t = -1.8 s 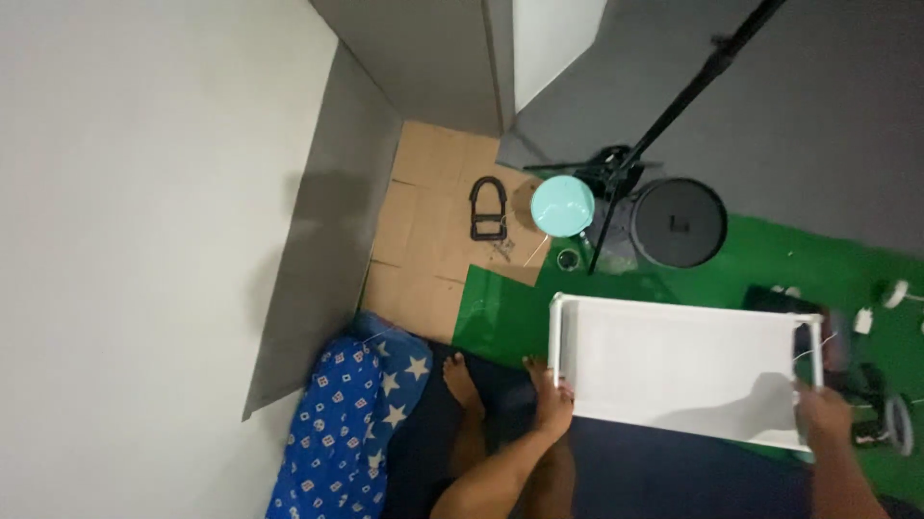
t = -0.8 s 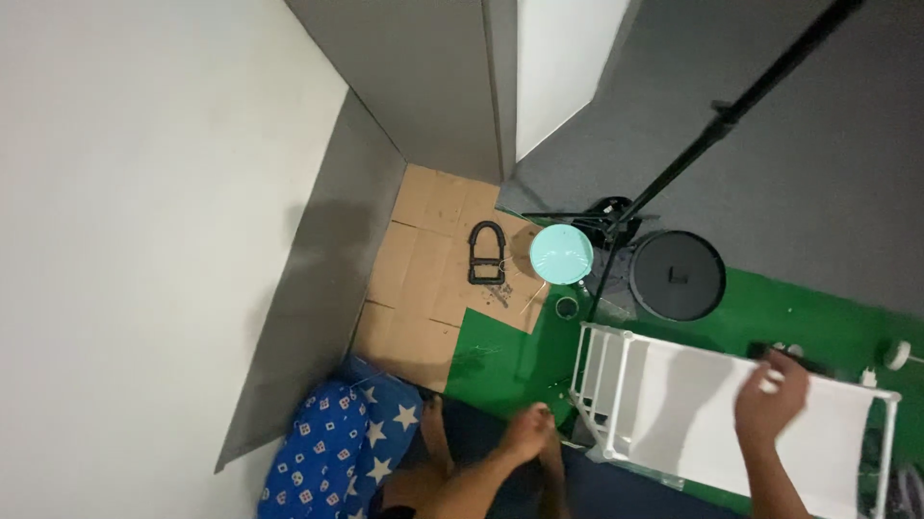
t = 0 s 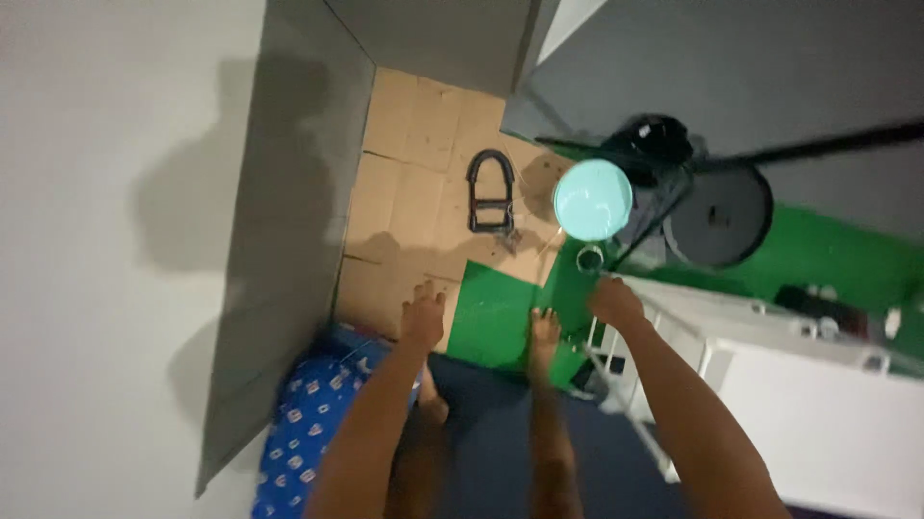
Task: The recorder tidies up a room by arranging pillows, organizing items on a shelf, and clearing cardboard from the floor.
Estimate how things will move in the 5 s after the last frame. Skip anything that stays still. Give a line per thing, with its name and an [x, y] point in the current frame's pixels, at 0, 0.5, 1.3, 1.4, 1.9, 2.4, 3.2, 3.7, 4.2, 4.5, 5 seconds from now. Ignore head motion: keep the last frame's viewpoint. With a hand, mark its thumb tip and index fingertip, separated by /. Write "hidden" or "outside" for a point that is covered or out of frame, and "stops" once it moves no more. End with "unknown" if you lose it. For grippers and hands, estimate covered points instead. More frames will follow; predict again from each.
clear container with teal lid: [592, 199] [572, 208] [537, 254] [517, 291] [464, 306] [482, 346] [546, 390] [545, 410] [546, 382] stops
thin paintbrushes: [550, 248] [550, 248] [550, 248] [550, 248] [550, 248] [550, 248] [550, 248] [550, 248] [550, 248] [550, 248] [569, 223]
left hand: [435, 313]/[438, 290] [526, 228]/[518, 218] [499, 267]/[495, 252] [481, 291]/[480, 274] [431, 315]/[424, 308] [446, 350]/[439, 342] [515, 383]/[514, 369] [480, 361]/[476, 354] [518, 253]/[519, 246] [540, 226]/[544, 212] [559, 231]/[550, 220]
right hand: [587, 298]/[599, 281] [586, 211]/[600, 194] [573, 251]/[577, 252] [552, 272]/[557, 267] [495, 298]/[499, 289] [515, 347]/[519, 344] [578, 408]/[580, 409] [566, 392]/[589, 393] [580, 278]/[609, 262] [577, 270]/[614, 257] [584, 269]/[612, 262]

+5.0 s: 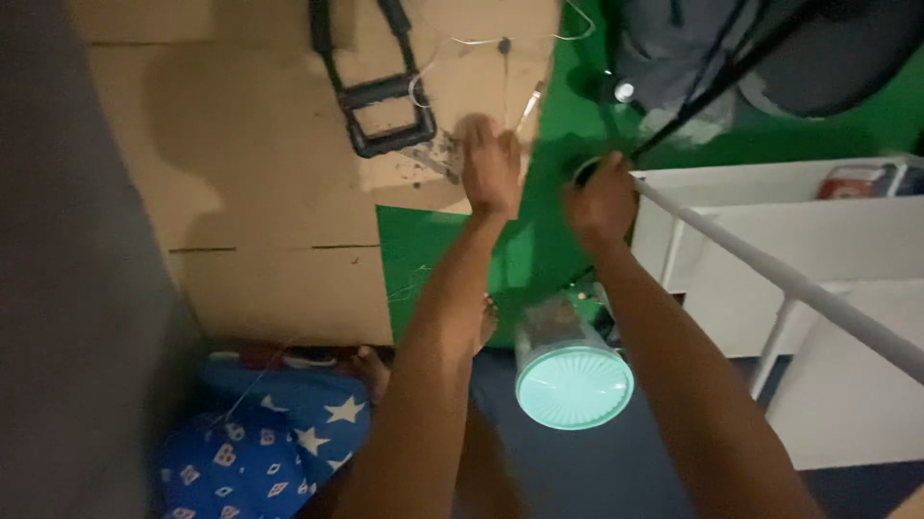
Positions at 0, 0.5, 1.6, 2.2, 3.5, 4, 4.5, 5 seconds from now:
black U-shaped wrist exerciser: [372, 72] [372, 72] [372, 72] [369, 129] [451, 280] stops
flattened cardboard box: [303, 151] [303, 151] [303, 151] [303, 151] [303, 151] [312, 177] [254, 174] [239, 165]
small round cup: [589, 174] [584, 186] hidden [591, 259] stops
thin paintbrushes: [524, 115] [517, 130] [511, 287] stops
small dark bottle with shiny cap: [618, 89] [618, 89] [618, 89] [557, 125] [509, 280] [509, 280] [509, 280] hidden
left hand: [508, 132]/[488, 119] [499, 155]/[489, 141] [462, 213]/[450, 196] [406, 200]/[403, 197] [351, 264]/[328, 231] [367, 254]/[372, 231] [280, 269]/[262, 253] [175, 263]/[180, 274]
right hand: [570, 183]/[613, 155] [563, 198]/[606, 170] [553, 222]/[609, 205] [559, 137]/[575, 120] [454, 209]/[480, 185] [465, 225]/[455, 201] [461, 208]/[470, 192] [451, 213]/[447, 213]

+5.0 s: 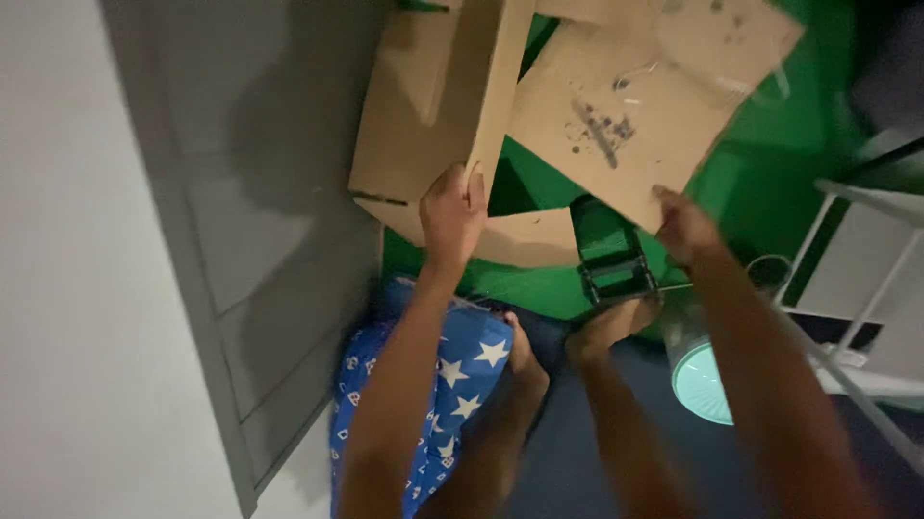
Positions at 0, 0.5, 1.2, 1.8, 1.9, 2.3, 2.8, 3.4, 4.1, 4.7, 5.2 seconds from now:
flattened cardboard box: [527, 101] [543, 29] outside hidden hidden hidden hidden hidden hidden hidden hidden
left hand: [479, 171]/[472, 183] [482, 112]/[469, 108] unknown
right hand: [663, 194]/[656, 194] [779, 239]/[763, 236] unknown

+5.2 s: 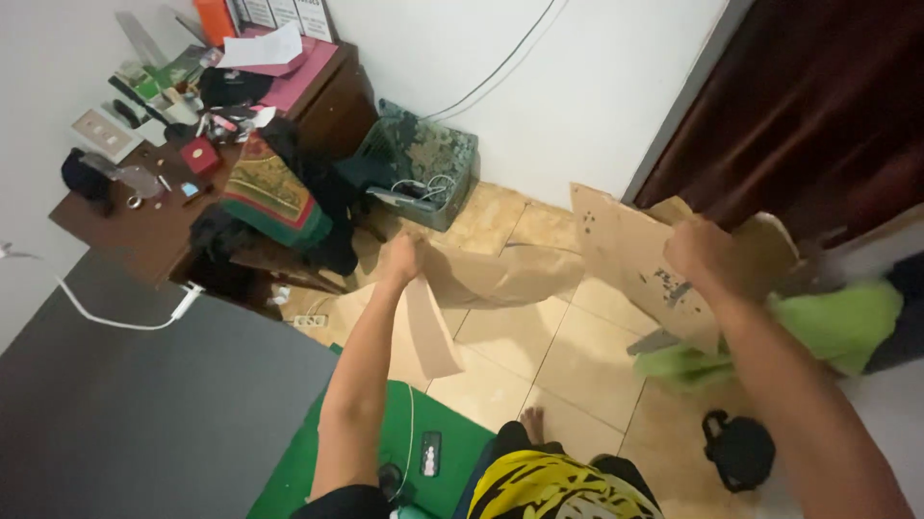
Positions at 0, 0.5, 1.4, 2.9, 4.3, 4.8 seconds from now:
flattened cardboard box: [541, 274] [515, 244] [513, 233] [516, 242] [534, 292] [538, 259]
left hand: [422, 245]/[423, 238] [445, 222]/[459, 202] [452, 237]/[462, 234] [464, 261]/[472, 268] [495, 311]/[494, 307] [512, 301]/[506, 302]
right hand: [672, 240]/[677, 241] [604, 243]/[604, 243] [595, 211]/[590, 206] [570, 228]/[565, 214] [586, 277]/[584, 256] [577, 259]/[580, 248]

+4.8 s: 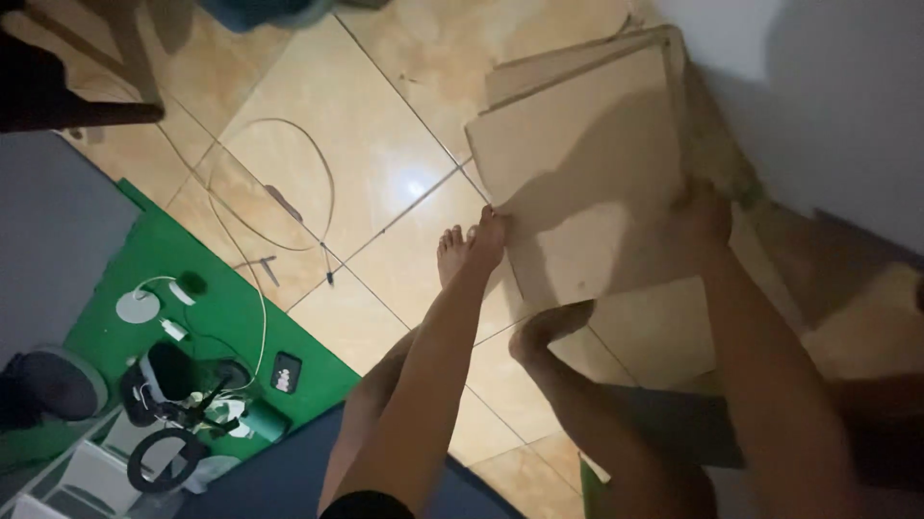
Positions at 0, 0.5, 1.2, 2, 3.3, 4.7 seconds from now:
white tiered rack: [79, 476] [79, 476] [79, 476] [79, 476] [79, 476] outside
flattened cardboard box: [585, 173] [550, 162] [550, 162] hidden hidden hidden
left hand: [505, 220]/[494, 210] [473, 220]/[459, 208] [362, 413]/[359, 397] outside outside outside
right hand: [658, 219]/[670, 195] [623, 206]/[637, 179] [581, 280]/[576, 261] [240, 502]/[236, 469] outside outside

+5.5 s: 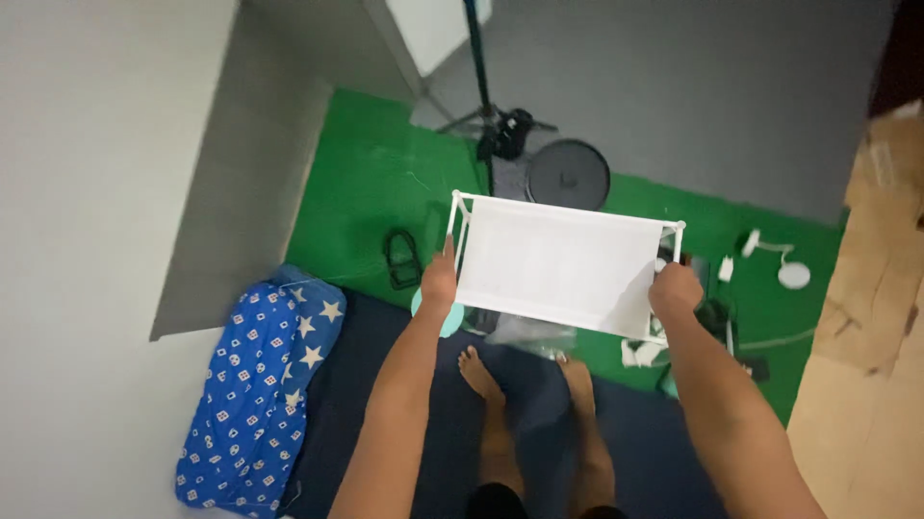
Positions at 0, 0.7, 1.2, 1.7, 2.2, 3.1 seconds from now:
white tiered rack: [560, 267] [525, 270] [429, 287] [346, 218] [303, 179] [272, 125]
left hand: [443, 266]/[445, 236] [386, 332]/[380, 303] [308, 393]/[294, 367] [261, 314]/[247, 293] [246, 265]/[249, 264] [246, 205]/[248, 209]
right hand: [660, 277]/[667, 279] [653, 222]/[657, 213] [539, 198]/[546, 191] [424, 135]/[431, 133] [365, 99]/[371, 95] [363, 180]/[367, 164]

